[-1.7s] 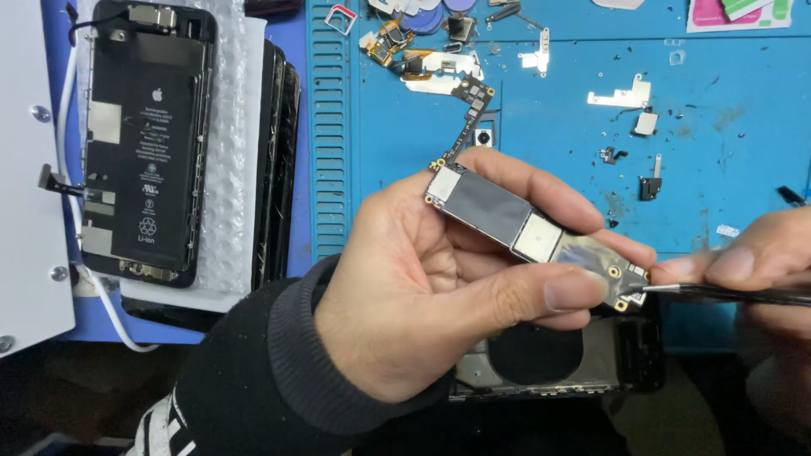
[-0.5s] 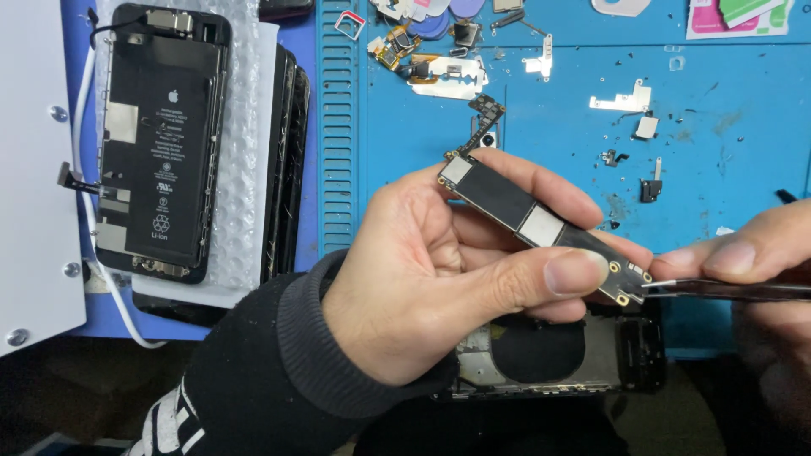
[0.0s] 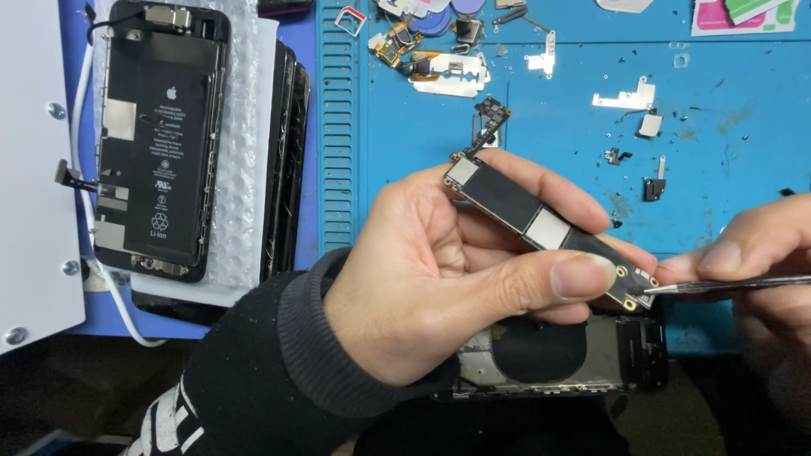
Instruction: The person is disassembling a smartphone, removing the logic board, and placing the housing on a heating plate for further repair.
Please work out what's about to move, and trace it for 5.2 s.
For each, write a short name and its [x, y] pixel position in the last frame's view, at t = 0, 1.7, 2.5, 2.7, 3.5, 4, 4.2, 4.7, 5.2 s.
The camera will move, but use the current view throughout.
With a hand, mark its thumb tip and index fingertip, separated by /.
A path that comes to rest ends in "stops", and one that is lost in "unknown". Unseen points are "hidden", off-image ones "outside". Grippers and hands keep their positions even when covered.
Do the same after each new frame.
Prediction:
phone logic board: [532, 219] [526, 242] [506, 228] [532, 248] [542, 221] [543, 224] [551, 218] [702, 127] [570, 224]
black tweezers: [741, 284] [741, 289] hidden hidden outside [810, 198] outside outside outside
left hand: [574, 268]/[581, 231] [565, 303]/[574, 241] [565, 286]/[560, 222] [588, 299]/[587, 235] [593, 307]/[592, 241] [588, 321]/[594, 235] [579, 324]/[597, 192] [280, 275]/[116, 96] [399, 386]/[448, 366]
right hand: [763, 274]/[743, 267] [781, 256]/[741, 243] outside unknown

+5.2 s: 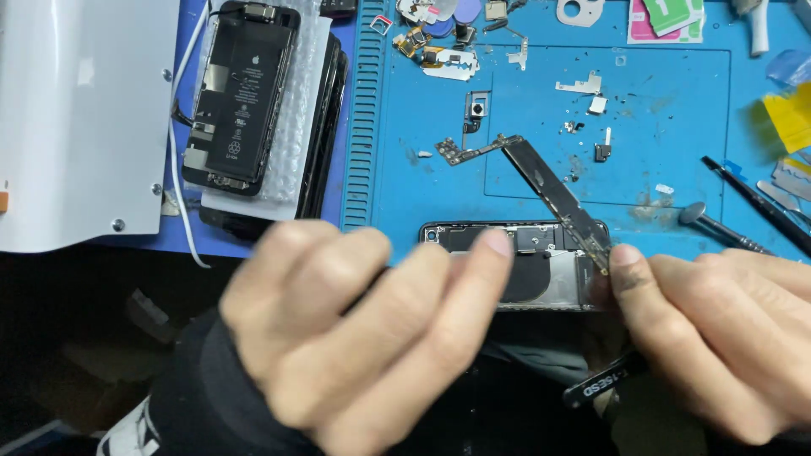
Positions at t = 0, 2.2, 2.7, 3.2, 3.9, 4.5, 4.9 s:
phone logic board: [553, 194] [255, 106] [271, 87] stops
black tweezers: [615, 375] [779, 349] hidden hidden [589, 321] stops
open black phone housing: [520, 267] [520, 267] [520, 267] [520, 267] [495, 249] [496, 243] [498, 243]
left hand: [451, 267]/[496, 236] [207, 130]/[218, 112] [324, 243]/[314, 200] [463, 268]/[435, 184] [456, 260]/[429, 185] [445, 253]/[442, 197] [451, 270]/[440, 194]
right hand: [634, 300]/[623, 247] [748, 251]/[744, 253] unknown

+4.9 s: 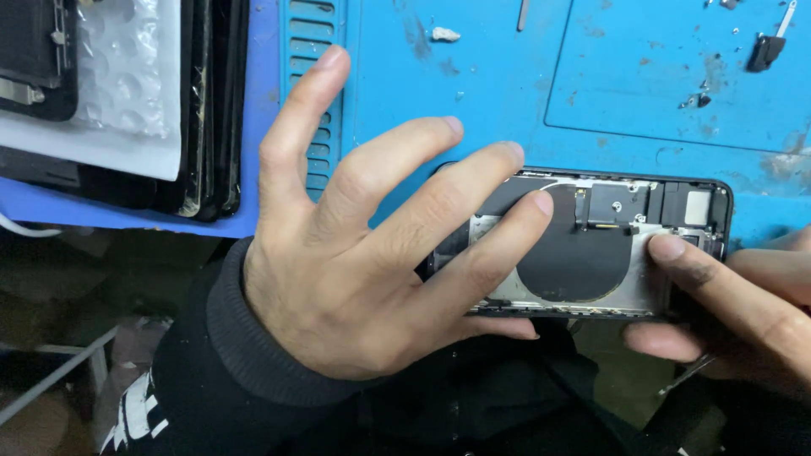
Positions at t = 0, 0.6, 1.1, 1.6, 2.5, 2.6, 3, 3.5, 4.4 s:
black tweezers: [692, 370] [672, 379] [669, 376] [666, 374] [670, 368] [667, 371] [671, 373] [671, 375] [692, 374]
open black phone housing: [577, 244] [575, 250] [582, 253] [586, 244] [570, 249] [568, 250] [571, 250] [582, 238] [613, 234]
left hand: [541, 334]/[535, 195] [544, 271]/[566, 230] [545, 287]/[570, 246] [509, 315]/[508, 186] [504, 340]/[478, 147] [511, 338]/[478, 148] [518, 327]/[479, 152] [457, 283]/[469, 178] [395, 291]/[427, 258]
right hand: [647, 328]/[660, 242] [670, 320]/[659, 247] [661, 326]/[656, 252] [666, 318]/[664, 250] [654, 310]/[651, 248] [654, 303]/[654, 251] [641, 303]/[663, 254] [658, 320]/[666, 272] [688, 262]/[680, 263]

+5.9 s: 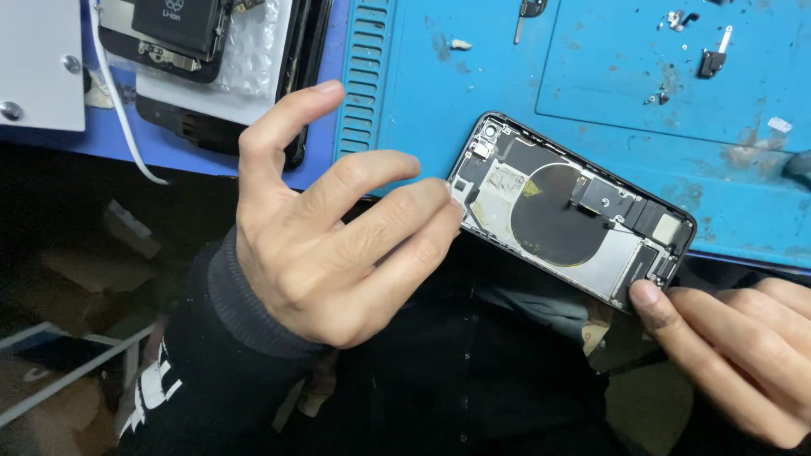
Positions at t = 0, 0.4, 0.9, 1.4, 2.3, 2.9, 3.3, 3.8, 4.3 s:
black tweezers: hidden hidden hidden hidden [648, 383] outside outside outside outside
open black phone housing: [568, 215] [568, 215] [568, 219] [566, 222] [596, 220] [634, 346] [627, 444] [687, 359] [69, 158]
left hand: [409, 222]/[432, 210] [409, 226]/[433, 211] [404, 233]/[428, 215] [404, 234]/[428, 216] [479, 256]/[493, 227] [579, 415]/[618, 387] outside/[574, 455] outside/[582, 264] unknown
right hand: [684, 329]/[650, 288] [682, 325]/[643, 287] [674, 330]/[634, 290] [678, 343]/[639, 290] [709, 337]/[671, 309] outside outside [714, 420]/[721, 366] [530, 365]/[538, 216]

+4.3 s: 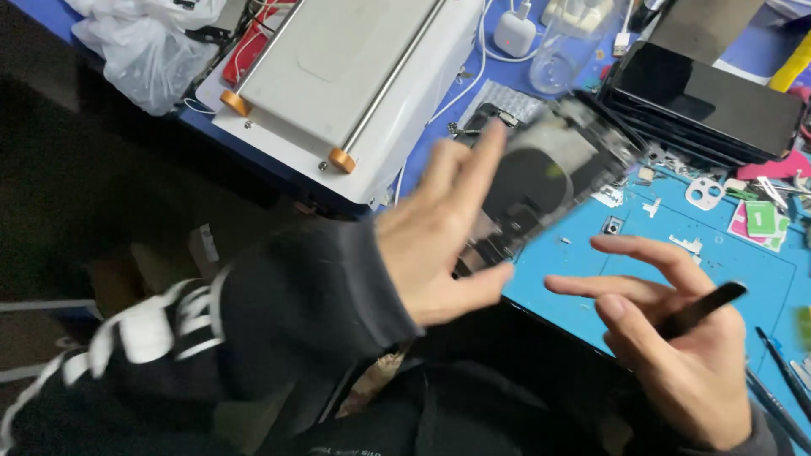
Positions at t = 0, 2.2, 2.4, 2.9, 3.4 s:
open black phone housing: [539, 181] [358, 5] [354, 5] outside [334, 19]
left hand: [499, 265]/[482, 116] [357, 41]/outside [358, 38]/outside [358, 28]/outside outside

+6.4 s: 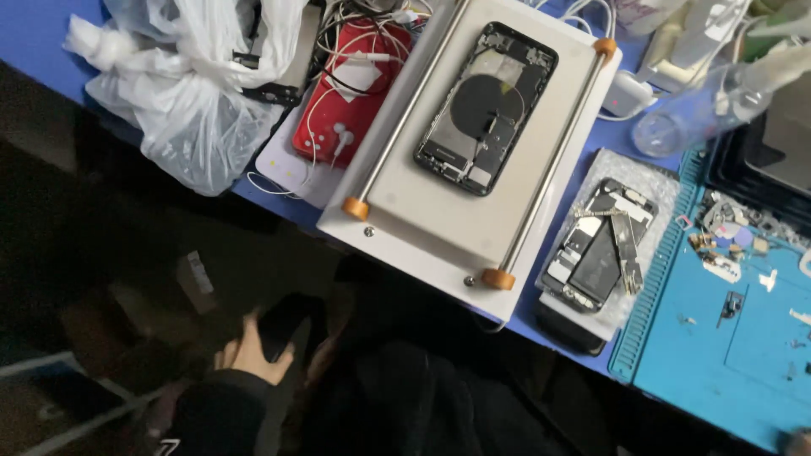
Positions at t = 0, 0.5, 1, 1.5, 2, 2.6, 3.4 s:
open black phone housing: [487, 109] [487, 109] [487, 109] [487, 109] [480, 156] [479, 146] [477, 155]
left hand: [284, 353]/[250, 310] [398, 314]/[379, 229] [431, 269]/[428, 162] [425, 233]/[427, 137] [456, 205]/[465, 76] [461, 187]/[470, 93] [453, 178]/[477, 134]

